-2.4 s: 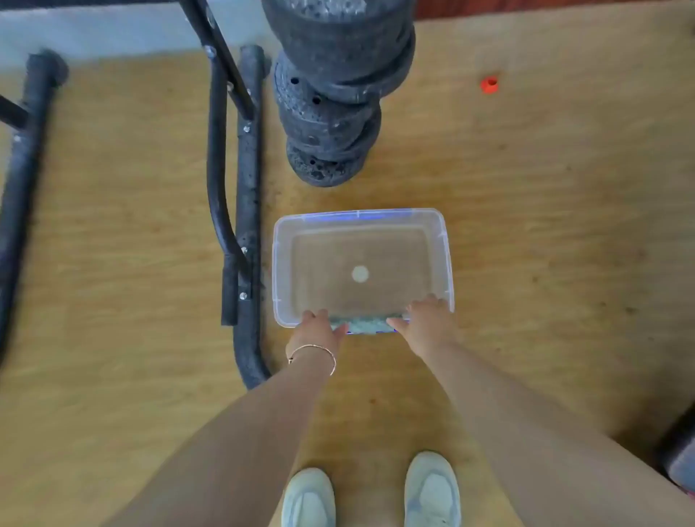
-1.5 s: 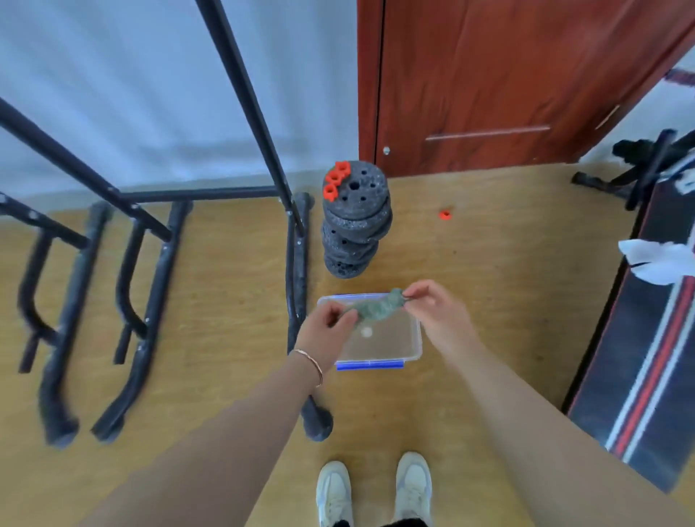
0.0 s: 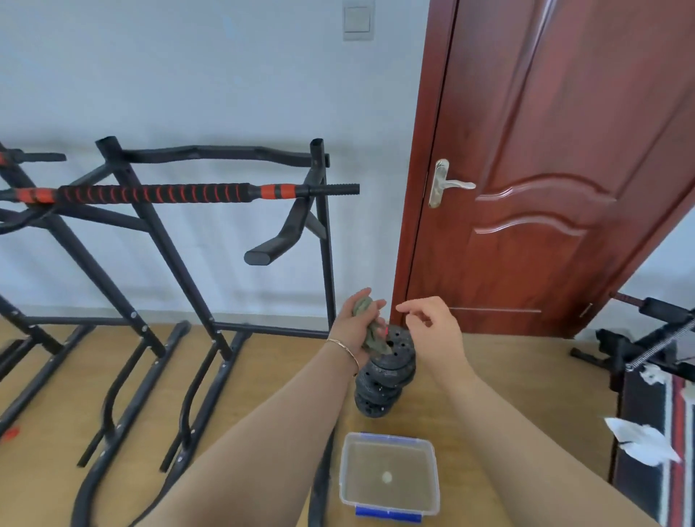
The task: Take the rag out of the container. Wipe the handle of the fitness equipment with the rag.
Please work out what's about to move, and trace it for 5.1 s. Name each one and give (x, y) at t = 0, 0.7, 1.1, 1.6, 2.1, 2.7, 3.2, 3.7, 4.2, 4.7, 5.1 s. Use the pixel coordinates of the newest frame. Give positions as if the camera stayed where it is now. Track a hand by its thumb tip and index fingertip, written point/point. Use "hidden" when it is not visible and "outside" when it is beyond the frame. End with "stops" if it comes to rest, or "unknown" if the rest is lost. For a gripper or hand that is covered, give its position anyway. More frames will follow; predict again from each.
green rag: (372, 329) hidden hidden (395, 383) (411, 311) (371, 205) (343, 192) (335, 197) (333, 206) (319, 200) (326, 204)
left hand: (380, 308)/(372, 294) (398, 372)/(392, 383) (394, 394)/(393, 404) (395, 370)/(399, 383) (393, 305)/(396, 303) (360, 162)/(356, 149) (347, 158)/(340, 143) (327, 165)/(322, 159) (302, 188)/(281, 192) (286, 186)/(286, 185) (287, 186)/(281, 188)
right hand: (409, 319)/(393, 314) (424, 393)/(418, 390) (418, 414)/(414, 411) (401, 380)/(403, 384) (434, 292)/(425, 294) (390, 203)/(383, 209) (353, 208)/(358, 220) (337, 190)/(358, 172) (315, 196)/(339, 189) (307, 191)/(330, 193) (306, 188)/(328, 192)

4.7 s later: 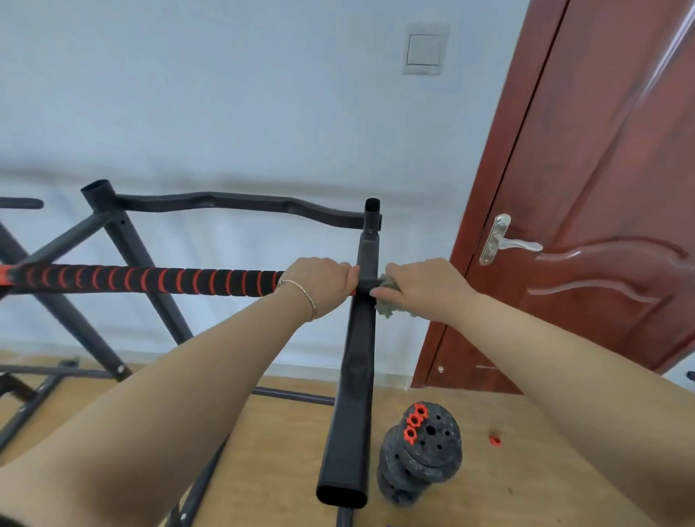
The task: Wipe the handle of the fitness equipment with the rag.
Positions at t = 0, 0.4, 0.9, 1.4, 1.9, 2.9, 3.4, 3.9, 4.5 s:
green rag: (387, 298) (397, 305) (387, 303) (396, 298) (333, 299) (326, 304) (326, 292) (323, 295) (279, 252)
black and red foam-grip barbell bar: (165, 280) (172, 281) (180, 288) (166, 290) (139, 285) (130, 272) (125, 276) (133, 275) (133, 275)
left hand: (340, 275)/(340, 273) (341, 274)/(334, 277) (317, 281)/(322, 278) (299, 288)/(307, 276) (266, 280)/(270, 278) (255, 276)/(265, 272) (254, 282)/(265, 276) (302, 260)/(298, 271) (234, 222)/(237, 209)
right hand: (373, 287)/(400, 285) (371, 282)/(397, 285) (374, 298)/(396, 293) (372, 261)/(379, 282) (309, 301)/(323, 282) (296, 290)/(328, 288) (313, 250)/(321, 276) (325, 271)/(328, 267) (314, 245)/(315, 236)

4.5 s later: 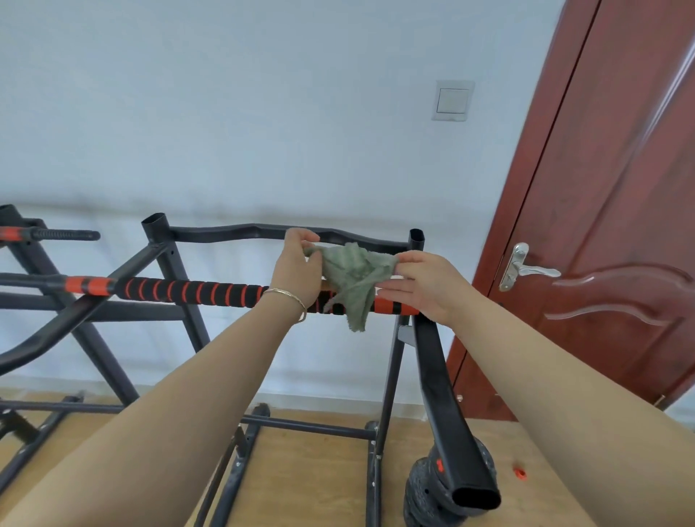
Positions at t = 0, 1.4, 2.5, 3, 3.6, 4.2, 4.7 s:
green rag: (353, 278) (338, 316) (305, 314) (311, 309) (308, 308) (290, 306) (272, 305)
black and red foam-grip barbell bar: (241, 294) (249, 293) (214, 293) (221, 294) (227, 286) stops
left hand: (312, 251)/(315, 239) (343, 285)/(326, 295) (325, 296)/(300, 299) (283, 306)/(291, 285) (316, 290)/(301, 287) (278, 293)/(290, 280) (287, 283)/(256, 294)
right hand: (387, 271)/(385, 263) (365, 297)/(378, 306) (348, 308)/(350, 298) (333, 311)/(348, 304) (331, 302)/(345, 304) (314, 288)/(333, 293) (316, 309)/(333, 295)

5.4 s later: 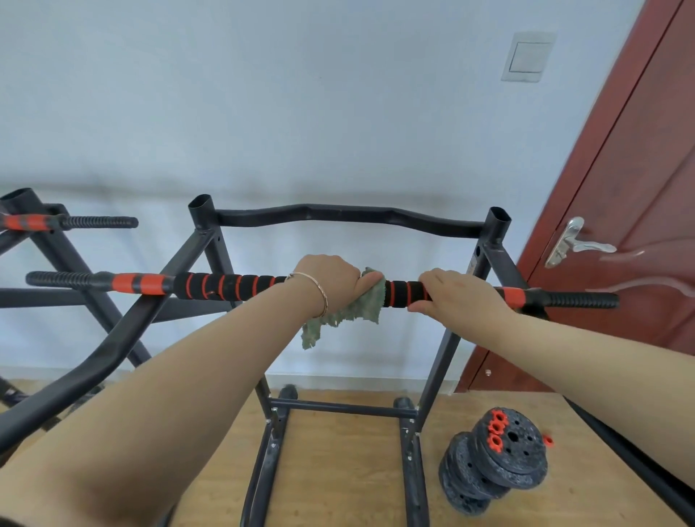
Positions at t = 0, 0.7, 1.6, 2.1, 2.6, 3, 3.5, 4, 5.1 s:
green rag: (356, 303) (347, 302) (347, 295) (348, 292) (342, 291) (334, 293) (343, 284) (296, 275) (307, 296)
black and red foam-grip barbell bar: (328, 291) (321, 292) (314, 289) (316, 287) (312, 284) (315, 283) (301, 290) (301, 290) (314, 279)
left hand: (373, 270)/(340, 288) (327, 287)/(337, 275) (316, 287)/(327, 272) (318, 291)/(329, 270) (324, 284)/(328, 269) (338, 258)/(335, 272) (320, 257)/(316, 259) (284, 246)/(269, 217) (310, 253)/(288, 280)
right hand: (408, 305)/(428, 290) (392, 302)/(419, 296) (398, 286)/(409, 290) (367, 279)/(382, 279) (361, 286)/(369, 289) (368, 282)/(365, 283) (380, 233)/(373, 235) (362, 232)/(357, 235) (356, 263)/(379, 281)

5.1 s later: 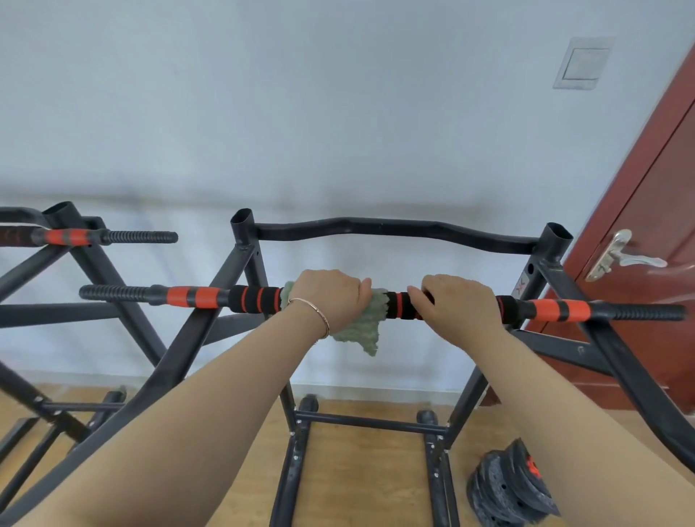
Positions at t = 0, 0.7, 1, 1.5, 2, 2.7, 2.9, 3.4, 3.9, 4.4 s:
green rag: (361, 321) (351, 326) (352, 323) (339, 318) (317, 313) (321, 311) (319, 309) (321, 307) (304, 307) (278, 312)
black and red foam-grip barbell bar: (371, 303) (372, 305) (371, 302) (371, 300) (376, 296) stops
left hand: (364, 275)/(340, 302) (342, 278)/(328, 302) (345, 271)/(327, 301) (323, 276)/(316, 295) (310, 261)/(290, 292) (312, 278)/(305, 291) (310, 271)/(299, 289) (304, 275)/(299, 284) (298, 273)/(293, 275) (263, 292)/(268, 283)
right hand: (413, 285)/(437, 305) (401, 290)/(432, 309) (385, 281)/(419, 313) (389, 278)/(419, 296) (391, 282)/(416, 303) (379, 296)/(375, 286) (364, 276)/(381, 297) (346, 274)/(384, 300) (334, 266)/(365, 295) (340, 276)/(371, 288)

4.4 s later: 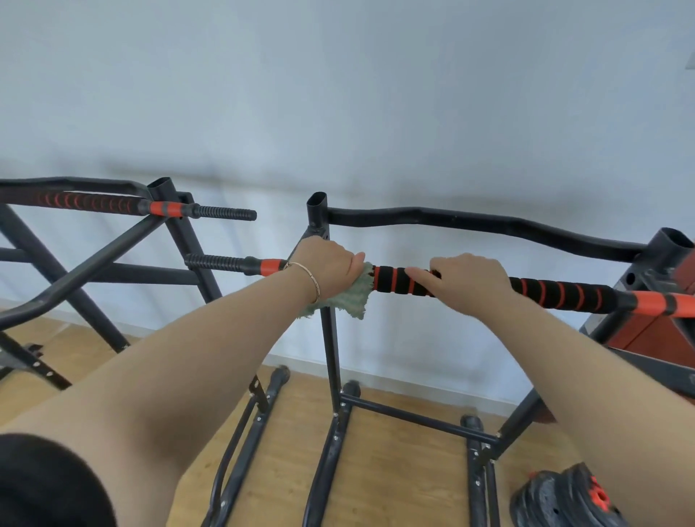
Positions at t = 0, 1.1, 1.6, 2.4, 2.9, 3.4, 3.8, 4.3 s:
green rag: (347, 296) (320, 290) (415, 271) (450, 295) (438, 283) (452, 296) (448, 297) (436, 295)
left hand: (334, 275)/(341, 266) (338, 255)/(342, 257) (411, 234)/(399, 241) (445, 264)/(426, 259) (483, 283)/(465, 272) (470, 257)/(440, 280) (456, 264)/(438, 277) (428, 264)/(403, 276)
right hand: (414, 266)/(444, 281) (350, 272)/(355, 275) (450, 224)/(448, 229) (486, 249)/(490, 255) (497, 241)/(516, 270) (532, 279)/(534, 292) (504, 271)/(534, 299) (514, 286)/(526, 288)

